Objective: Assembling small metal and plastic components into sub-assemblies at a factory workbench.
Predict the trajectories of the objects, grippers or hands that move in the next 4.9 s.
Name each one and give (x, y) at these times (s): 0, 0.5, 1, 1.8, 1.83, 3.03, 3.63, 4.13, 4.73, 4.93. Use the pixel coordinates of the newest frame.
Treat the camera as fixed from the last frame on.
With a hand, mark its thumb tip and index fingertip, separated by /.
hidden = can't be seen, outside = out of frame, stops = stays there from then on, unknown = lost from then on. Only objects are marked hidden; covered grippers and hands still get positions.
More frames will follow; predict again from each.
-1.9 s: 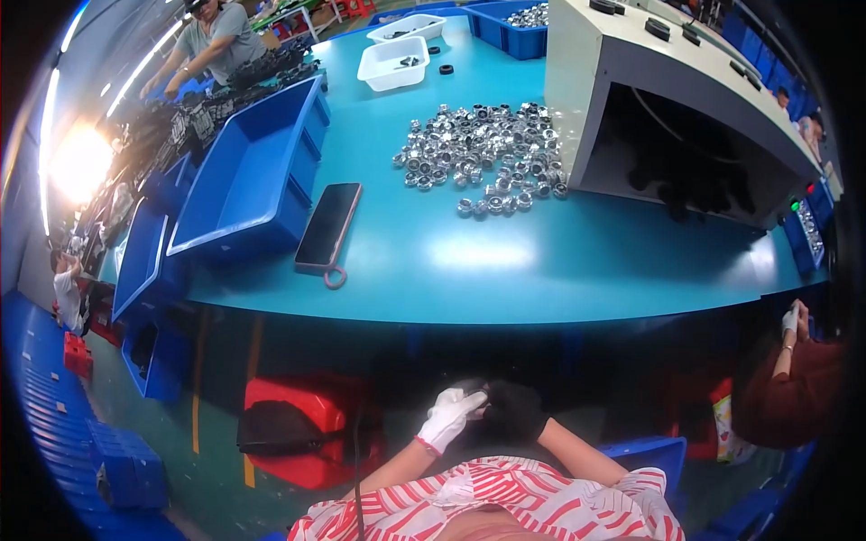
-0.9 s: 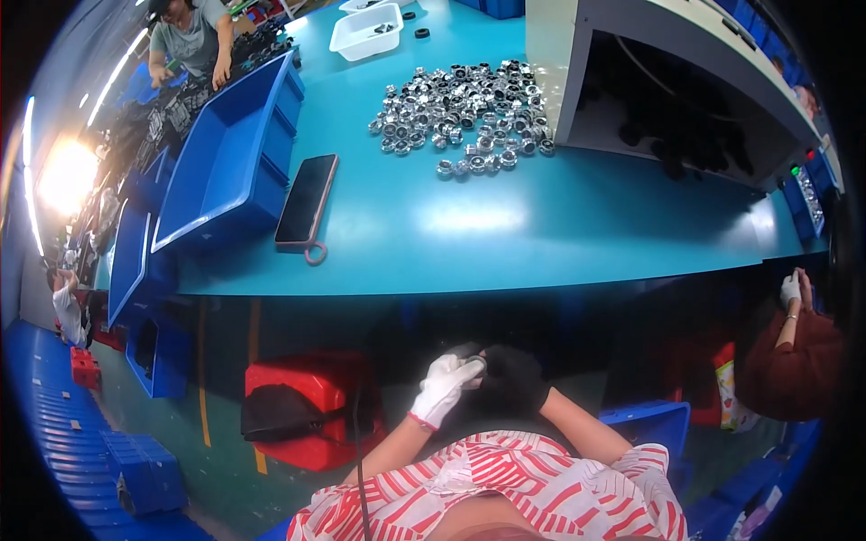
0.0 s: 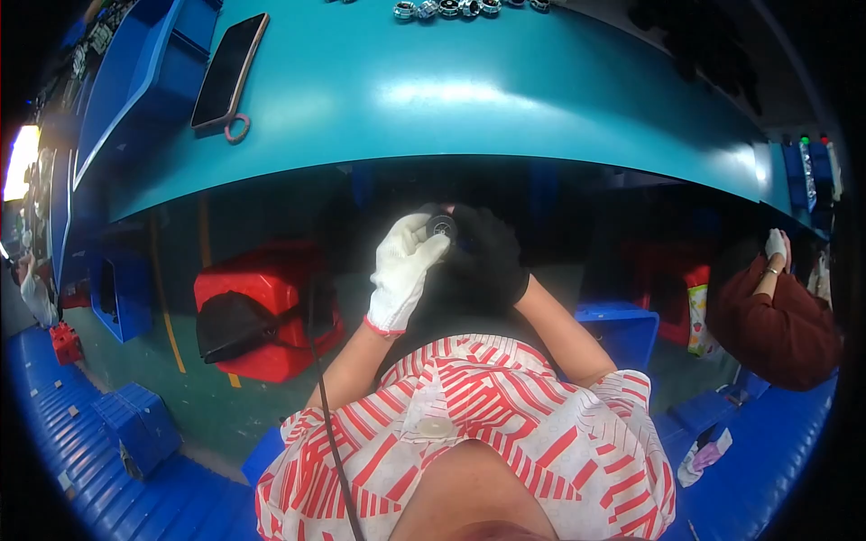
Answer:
black ring with chrome insert: (441, 227) (438, 232) (449, 227) (446, 234) (445, 237) (439, 250) (408, 233) (422, 242) hidden hidden
black rubber ring: hidden hidden hidden hidden hidden hidden hidden hidden (490, 202) (475, 235)
left hand: (442, 237)/(435, 215) (443, 243)/(439, 222) (448, 238)/(449, 222) (431, 227)/(438, 222) (429, 228)/(437, 224) (428, 255)/(428, 227) (408, 238)/(410, 234) (428, 251)/(429, 241) (438, 230)/(449, 214) (442, 238)/(453, 229)
right hand: (444, 245)/(451, 210) (452, 250)/(444, 229) (458, 238)/(450, 234) (457, 249)/(456, 214) (454, 255)/(451, 220) (459, 228)/(443, 260) (516, 220)/(511, 212) (647, 24)/(644, 13) (494, 225)/(507, 176) (479, 258)/(487, 216)

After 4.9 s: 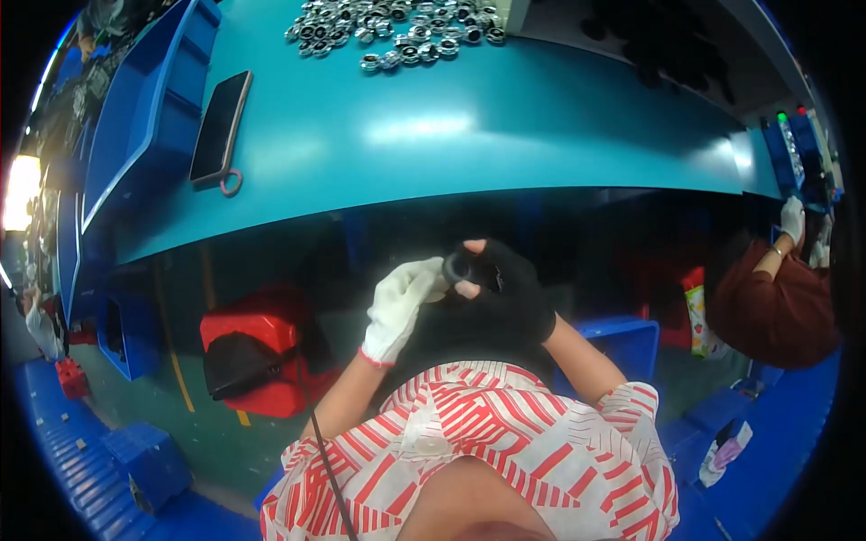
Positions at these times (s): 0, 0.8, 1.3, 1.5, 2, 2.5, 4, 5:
black rubber ring: (460, 266) (472, 285) (431, 261) (431, 268) (428, 275) (423, 280) (428, 284) (353, 196)
left hand: (430, 271)/(441, 261) (368, 297)/(359, 297) (406, 268)/(424, 258) (411, 274)/(423, 260) (408, 282)/(417, 266) (412, 285)/(419, 259) (424, 287)/(430, 254) (371, 216)/(342, 161)
right hand: (466, 288)/(470, 247) (473, 293)/(478, 268) (438, 279)/(441, 236) (440, 289)/(442, 243) (436, 297)/(435, 249) (432, 300)/(421, 264) (439, 298)/(415, 272) (403, 107)/(392, 94)

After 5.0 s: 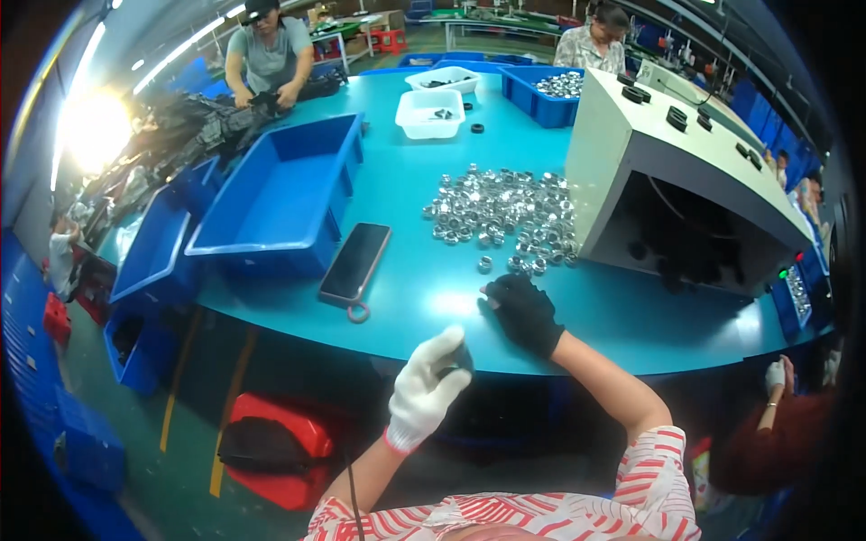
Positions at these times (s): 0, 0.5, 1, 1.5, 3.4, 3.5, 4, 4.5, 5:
black rubber ring: (457, 358) (444, 299) (441, 296) (456, 292) (473, 280) (476, 280) (475, 278) (455, 296) (460, 305)
left hand: (465, 375)/(457, 333) (455, 302)/(443, 274) (454, 301)/(440, 274) (471, 294)/(457, 270) (495, 287)/(488, 275) (492, 287)/(484, 273) (489, 289)/(480, 268) (461, 283)/(463, 262) (453, 280)/(459, 262)
right hand: (492, 302)/(487, 290) (479, 309)/(472, 295) (490, 289)/(483, 277) (505, 283)/(497, 273) (537, 270)/(532, 260) (534, 270)/(529, 260) (519, 279)/(514, 269) (509, 292)/(505, 276) (509, 295)/(508, 284)

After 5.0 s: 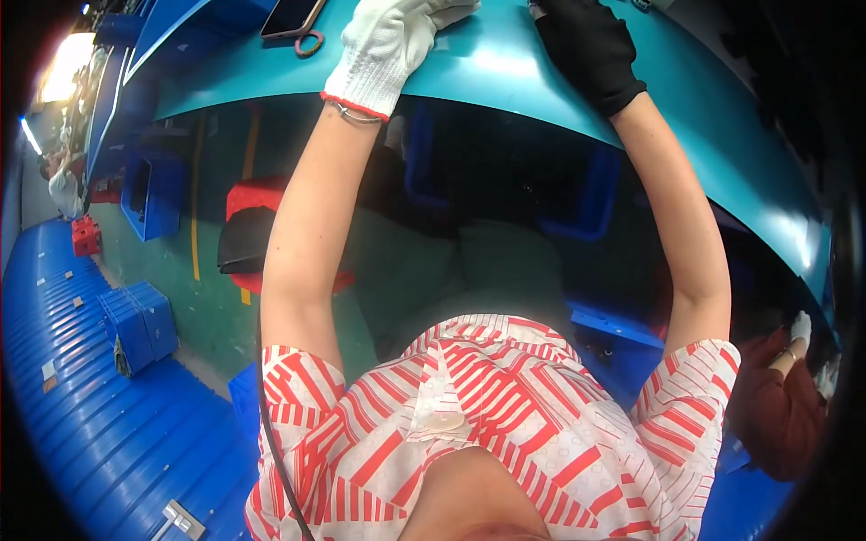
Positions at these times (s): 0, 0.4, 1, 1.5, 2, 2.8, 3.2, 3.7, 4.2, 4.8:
black rubber ring: (453, 7) (451, 9) outside outside outside (456, 12) (459, 17) (447, 14) (438, 9) outside
left hand: outside outside outside outside outside (463, 24)/outside (465, 27)/outside (459, 24)/outside (450, 19)/outside (460, 9)/outside
right hand: (538, 10)/outside (533, 13)/(531, 1) (522, 10)/outside (526, 12)/outside (519, 18)/(519, 3) (520, 14)/outside (519, 13)/outside (515, 12)/outside (515, 13)/outside (527, 10)/outside

